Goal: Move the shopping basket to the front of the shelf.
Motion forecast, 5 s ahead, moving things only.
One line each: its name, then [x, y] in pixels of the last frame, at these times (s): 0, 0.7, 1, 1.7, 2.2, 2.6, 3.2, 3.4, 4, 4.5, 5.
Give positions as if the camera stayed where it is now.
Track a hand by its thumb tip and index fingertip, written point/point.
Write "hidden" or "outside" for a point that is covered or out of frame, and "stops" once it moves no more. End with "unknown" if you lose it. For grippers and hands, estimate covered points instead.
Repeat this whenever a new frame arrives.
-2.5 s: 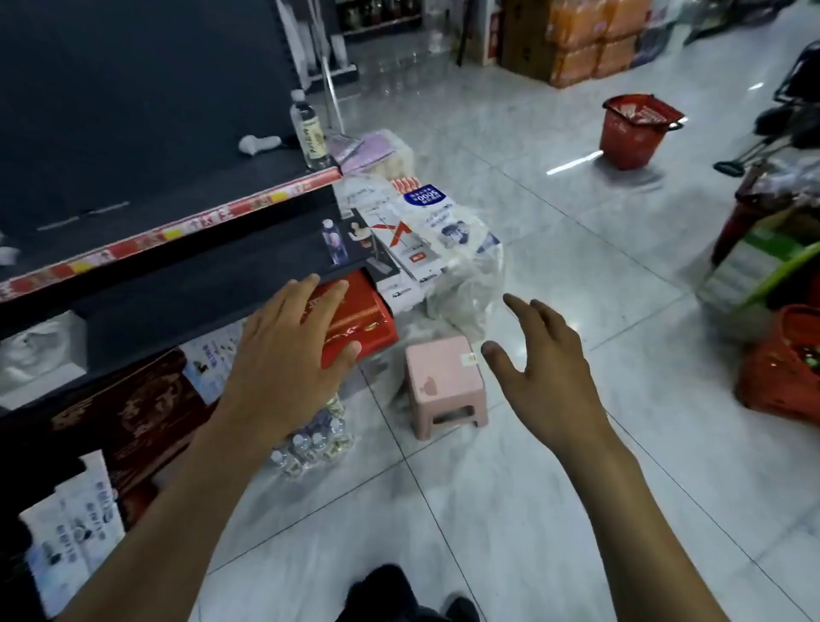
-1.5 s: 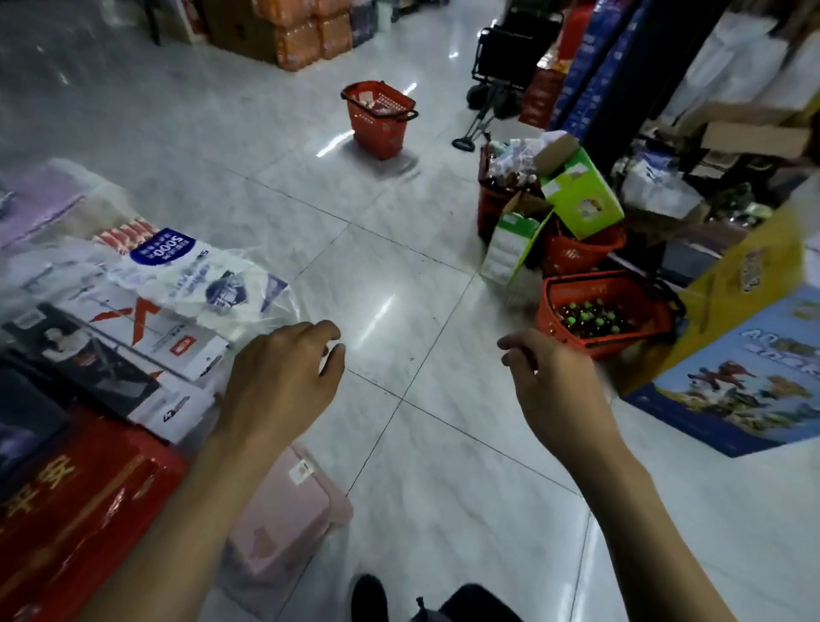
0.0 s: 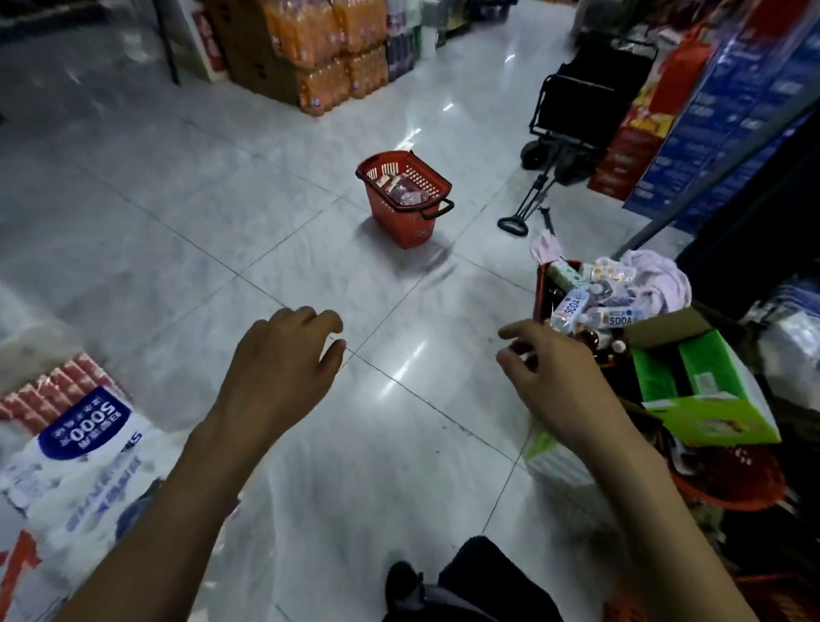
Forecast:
red shopping basket with black handles: [405, 197] [405, 197] [405, 197] [405, 197] [405, 197] [404, 200] [417, 171] [424, 143] [449, 146] [469, 221] [422, 360]
left hand: [337, 346]/[334, 338] [341, 131]/[329, 129] [316, 103]/[305, 108] [370, 66]/[364, 66] [391, 123]/[384, 121] [385, 161]/[376, 157] [394, 129]/[390, 133] [413, 95]/[408, 99] [493, 87]/[495, 87] [578, 175]/[589, 178] [579, 333]/[595, 332]
right hand: [497, 349]/[494, 335] [434, 117]/[447, 128] [384, 95]/[394, 105] [410, 87]/[412, 89] [428, 142]/[439, 155] [425, 195]/[437, 207] [440, 156]/[454, 170] [448, 130]/[459, 141] [427, 130]/[428, 138] [392, 192]/[378, 200] [282, 332]/[259, 343]

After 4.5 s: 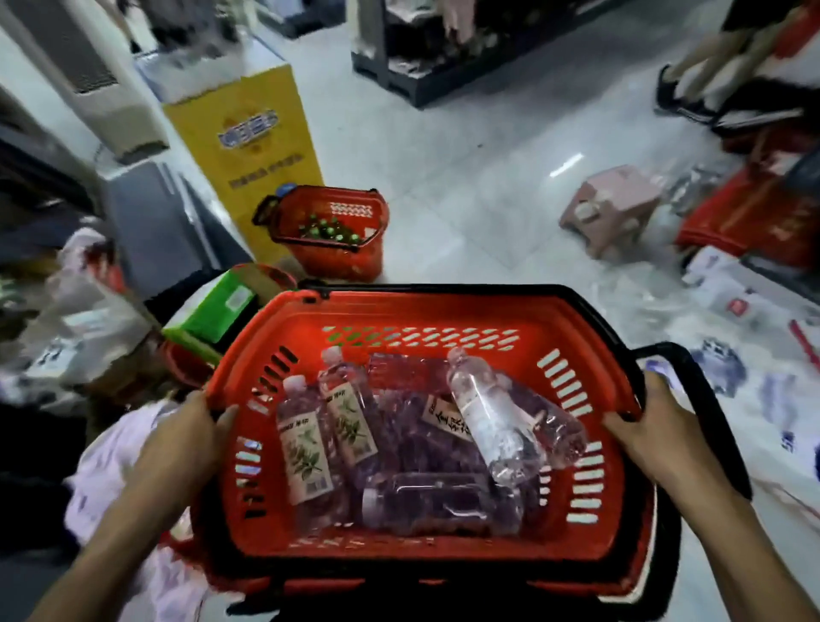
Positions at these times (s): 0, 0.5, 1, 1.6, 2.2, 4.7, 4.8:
red shopping basket with black handles: [425, 442] [540, 243] [592, 124] [686, 56] [725, 30] [614, 112] [619, 110]
left hand: [238, 406]/[215, 409] [412, 193]/[394, 197] [501, 86]/[488, 88] [621, 12]/[609, 14] outside unknown
right hand: [594, 409]/[618, 390] [686, 228]/[703, 220] [711, 117]/[728, 113] [784, 63]/[801, 62] [806, 43]/outside [656, 123]/[668, 119] [652, 128]/[670, 117]

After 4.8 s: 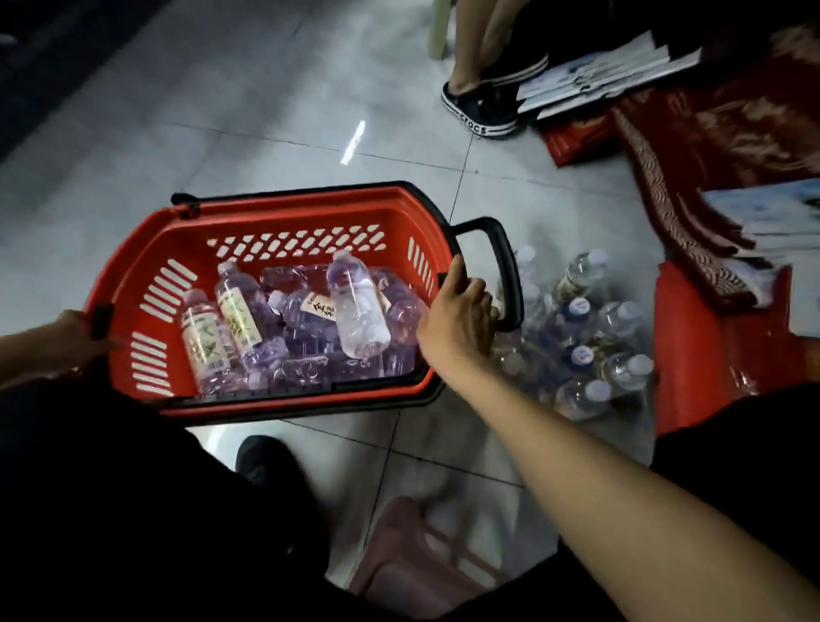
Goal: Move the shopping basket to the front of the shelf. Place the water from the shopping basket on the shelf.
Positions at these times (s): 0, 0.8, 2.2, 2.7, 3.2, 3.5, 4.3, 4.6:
red shopping basket with black handles: [279, 305] [299, 286] stops
clear water bottle with cream label: [357, 305] [357, 305] outside hidden hidden hidden hidden hidden
clear water bottle with cream label: [400, 305] [400, 305] outside hidden hidden hidden hidden hidden
right hand: [429, 310]/[466, 253] [437, 243]/[440, 201] [351, 41]/[368, 4] unknown

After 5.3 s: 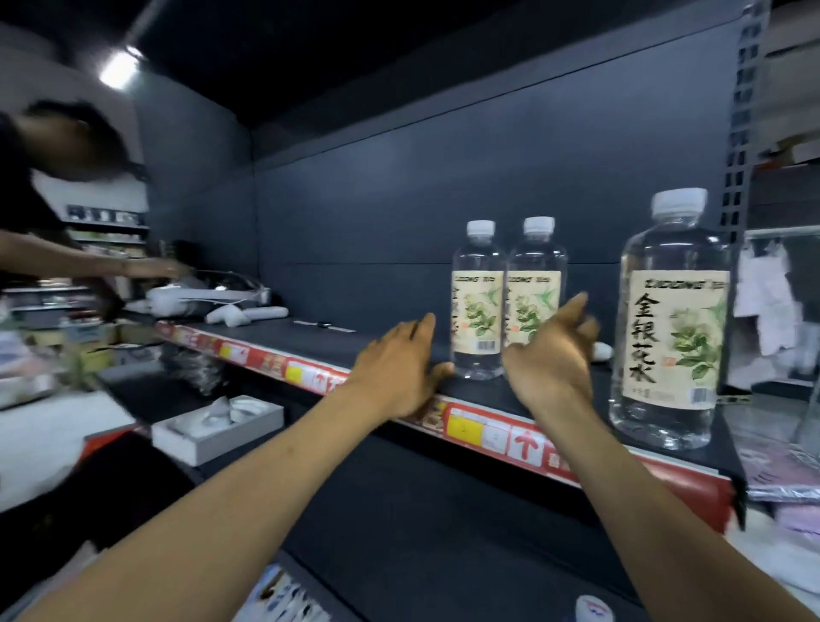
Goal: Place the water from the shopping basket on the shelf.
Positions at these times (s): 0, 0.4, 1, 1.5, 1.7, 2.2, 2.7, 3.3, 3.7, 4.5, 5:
clear water bottle with cream label: hidden hidden hidden hidden hidden hidden hidden hidden outside [433, 298] [462, 308]
clear water bottle with cream label: hidden hidden hidden hidden hidden hidden hidden outside outside [503, 298] [532, 311]
left hand: [452, 362]/[430, 310] [173, 520]/[151, 445] unknown
right hand: [511, 351]/[583, 296] [214, 497]/[221, 436] unknown

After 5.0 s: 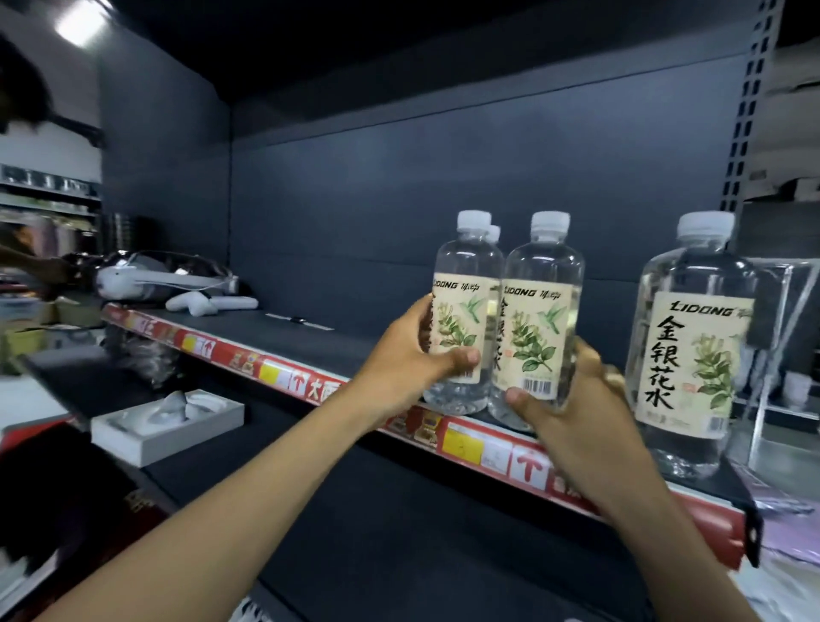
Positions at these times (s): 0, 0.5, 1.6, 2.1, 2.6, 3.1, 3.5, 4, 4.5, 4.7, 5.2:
left hand: [479, 360]/[464, 309] [480, 389]/[461, 332] [106, 516]/[85, 406] unknown
right hand: [508, 393]/[544, 344] [511, 394]/[565, 322] [182, 542]/[212, 449] unknown

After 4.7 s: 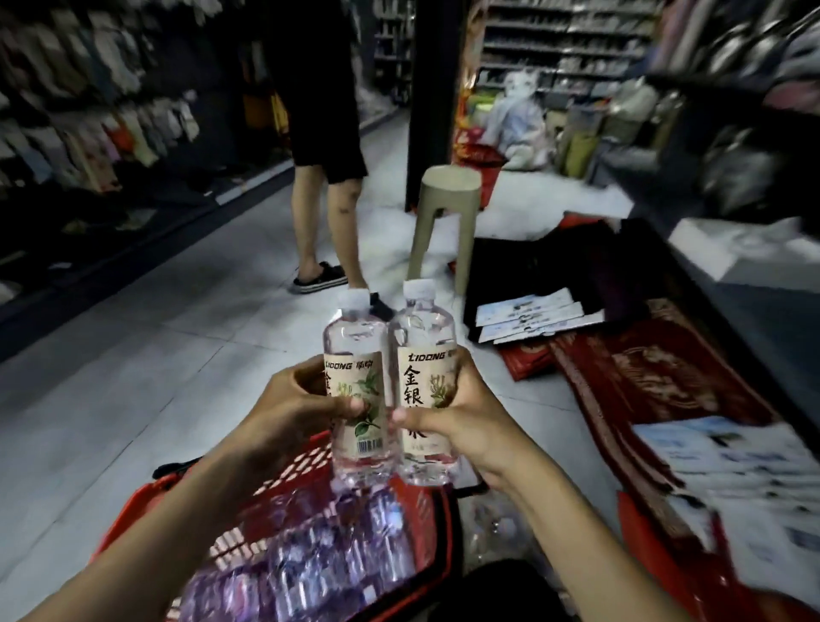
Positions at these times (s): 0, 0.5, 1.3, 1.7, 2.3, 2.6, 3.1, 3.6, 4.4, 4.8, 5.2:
clear water bottle with cream label: [357, 391] outside hidden hidden hidden hidden hidden hidden hidden hidden hidden
left hand: [373, 417]/[366, 375] outside unknown
right hand: [393, 424]/[422, 361] outside unknown

